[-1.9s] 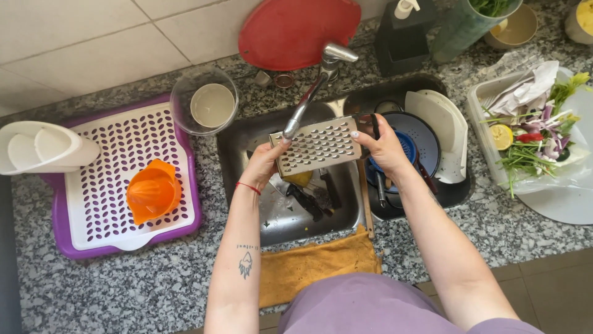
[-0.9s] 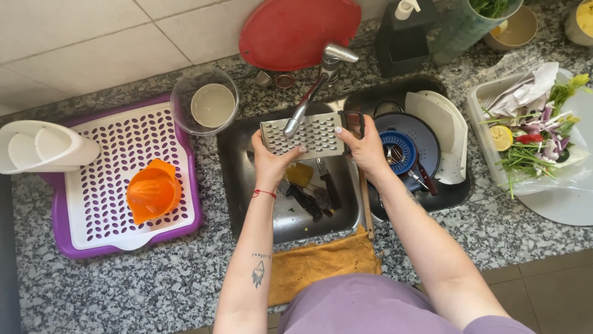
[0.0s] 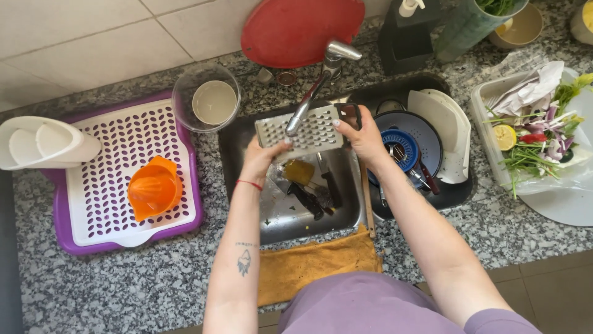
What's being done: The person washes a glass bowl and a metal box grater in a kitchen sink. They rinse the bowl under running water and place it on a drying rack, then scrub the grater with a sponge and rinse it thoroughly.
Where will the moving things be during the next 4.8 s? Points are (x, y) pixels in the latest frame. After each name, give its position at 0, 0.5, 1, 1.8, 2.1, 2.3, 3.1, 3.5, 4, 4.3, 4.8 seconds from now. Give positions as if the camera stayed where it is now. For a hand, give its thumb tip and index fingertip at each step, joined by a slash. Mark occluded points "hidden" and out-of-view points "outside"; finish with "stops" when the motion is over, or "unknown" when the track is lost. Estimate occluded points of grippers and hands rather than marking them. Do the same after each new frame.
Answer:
metal box grater: (302, 133) (300, 131) (299, 134) (285, 157) (263, 151) (254, 153) (319, 143) (278, 147) (272, 150) (295, 148) (321, 147)
left hand: (298, 141)/(281, 130) (289, 143)/(280, 120) (309, 166)/(303, 142) (249, 142)/(247, 147) (232, 159)/(233, 152) (236, 167)/(233, 158) (294, 142)/(298, 140) (254, 150)/(256, 145) (241, 149)/(229, 139) (287, 147)/(260, 152) (291, 155)/(284, 150)
right hand: (333, 120)/(343, 108) (330, 126)/(344, 120) (333, 124)/(344, 121) (309, 151)/(319, 118) (296, 142)/(305, 132) (291, 134)/(294, 134) (339, 112)/(348, 118) (313, 150)/(321, 138) (300, 147)/(311, 128) (309, 143)/(335, 127) (341, 142)/(364, 130)

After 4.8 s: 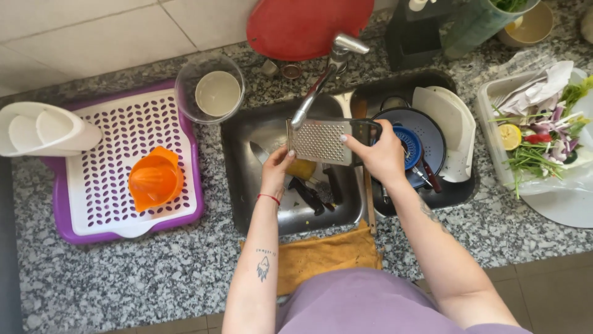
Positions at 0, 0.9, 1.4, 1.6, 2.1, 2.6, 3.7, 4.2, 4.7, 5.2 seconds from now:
metal box grater: (324, 142) (332, 131) (331, 132) (329, 133) (328, 133) (315, 140) (325, 152) (336, 160) (331, 164) (272, 147)
left hand: (293, 150)/(286, 145) (291, 139)/(292, 135) (292, 146)/(292, 138) (296, 147)/(294, 141) (297, 148)/(293, 142) (272, 134)/(275, 134) (281, 129)/(287, 135) (300, 134)/(303, 137) (303, 130)/(296, 128) (243, 153)/(252, 147)
right hand: (345, 138)/(369, 126) (355, 137)/(381, 124) (356, 138)/(380, 122) (356, 141)/(380, 122) (353, 142)/(380, 122) (337, 168)/(355, 129) (358, 181)/(351, 151) (367, 186)/(364, 157) (363, 192)/(363, 159) (301, 157)/(306, 121)

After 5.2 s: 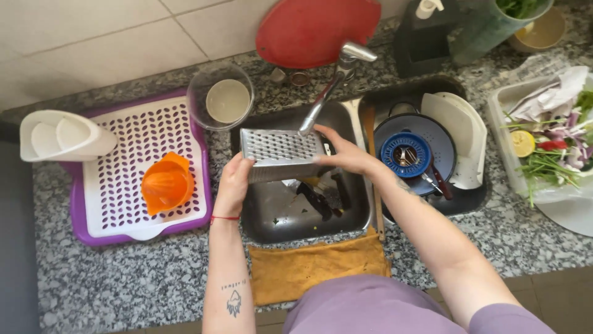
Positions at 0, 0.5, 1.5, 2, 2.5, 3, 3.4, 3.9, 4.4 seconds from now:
metal box grater: (283, 152) (284, 146) (278, 163) (279, 155) (295, 146) (297, 143) (281, 151) (291, 145) (304, 144)
yellow sponge: (310, 172) (310, 172) (313, 168) (317, 148) (308, 153) (299, 158) (291, 162) hidden hidden
left hand: (254, 158)/(262, 152) (280, 165)/(284, 166) (251, 160)/(274, 152) (255, 152)/(276, 146) (275, 146)/(299, 145) (278, 140)/(305, 137) (257, 146)/(278, 143) (263, 142)/(287, 145) (280, 146)/(296, 136)
right hand: (311, 162)/(316, 127) (303, 161)/(303, 138) (318, 167)/(318, 159) (318, 153)/(324, 150) (315, 179)/(309, 176) (299, 171)/(288, 169) (301, 168)/(288, 165) (312, 171)/(302, 168) (298, 168)/(288, 164)

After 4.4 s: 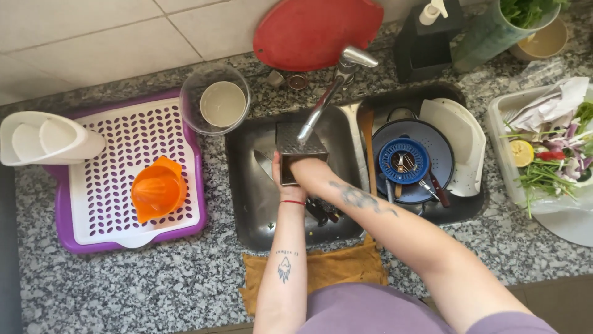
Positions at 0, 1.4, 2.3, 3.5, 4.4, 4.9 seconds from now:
metal box grater: (300, 148) (297, 148) (309, 150) (282, 141) (286, 153) (291, 156)
yellow sponge: hidden hidden hidden (323, 186) (323, 161) (320, 161)
left hand: (276, 150)/(293, 140) (272, 151)/(290, 144) (285, 149)/(306, 142) (261, 146)/(267, 164) (265, 146)/(287, 145) (268, 151)/(291, 148)
right hand: (295, 174)/(284, 170) (289, 162)/(287, 163) (288, 174)/(282, 166) (302, 154)/(300, 154) (327, 173)/(328, 158) (298, 186)/(297, 186)

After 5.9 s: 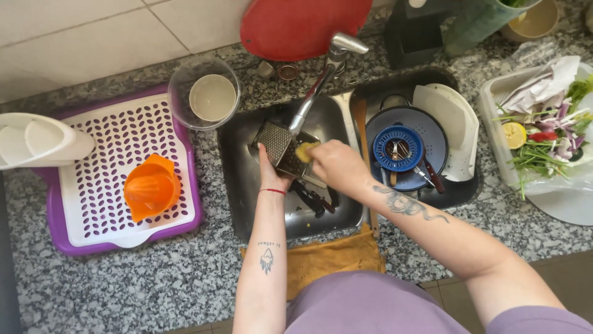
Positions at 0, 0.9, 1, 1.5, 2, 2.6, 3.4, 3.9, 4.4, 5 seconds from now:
metal box grater: (284, 148) (282, 150) (283, 153) (290, 143) (274, 146) (265, 171) (292, 149) (282, 152) (292, 149) (270, 154)
yellow sponge: (308, 152) (283, 172) (301, 171) (301, 174) (300, 177) (323, 210) stops
steel wool scrubber: hidden hidden hidden hidden hidden (284, 130) hidden hidden hidden (325, 170)
left hand: (260, 139)/(286, 143) (261, 136)/(274, 142) (258, 138)/(275, 148) (274, 130)/(288, 140) (258, 130)/(251, 141) (240, 167)/(260, 164) (271, 137)/(285, 143) (267, 143)/(281, 150) (276, 143)/(288, 151) (245, 148)/(267, 149)
right hand: (313, 165)/(315, 163) (298, 175)/(288, 174) (310, 176)/(302, 180) (305, 179)/(300, 172) (304, 172)/(301, 173) (294, 142)/(280, 138) (299, 177)/(294, 178) (280, 182)/(282, 185) (291, 171)/(290, 177) (321, 170)/(317, 164)

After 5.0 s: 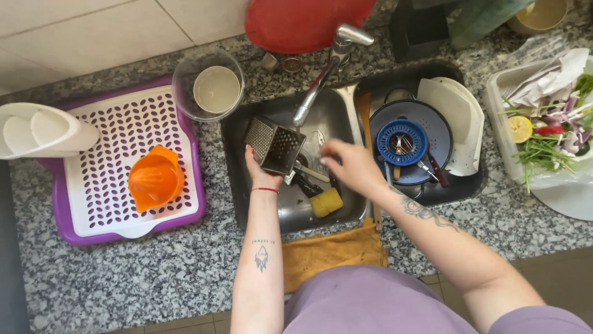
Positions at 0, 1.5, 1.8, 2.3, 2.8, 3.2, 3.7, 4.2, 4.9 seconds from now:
metal box grater: (273, 146) (284, 135) (279, 146) (296, 139) (294, 143) (277, 141) (293, 143) (282, 142) (283, 134)
left hand: (248, 139)/(270, 141) (257, 121)/(281, 131) (255, 132)/(289, 141) (268, 137)/(293, 133) (270, 141)/(299, 140) (247, 136)/(273, 132) (267, 138)/(299, 141) (266, 125)/(287, 140) (283, 129)/(260, 136)
right hand: (324, 162)/(320, 155) (275, 174)/(276, 152) (280, 147)/(288, 148) (299, 167)/(297, 167) (279, 162)/(277, 165) (325, 160)/(319, 151) (291, 164)/(292, 167) (297, 167)/(298, 170) (312, 127)/(305, 134)

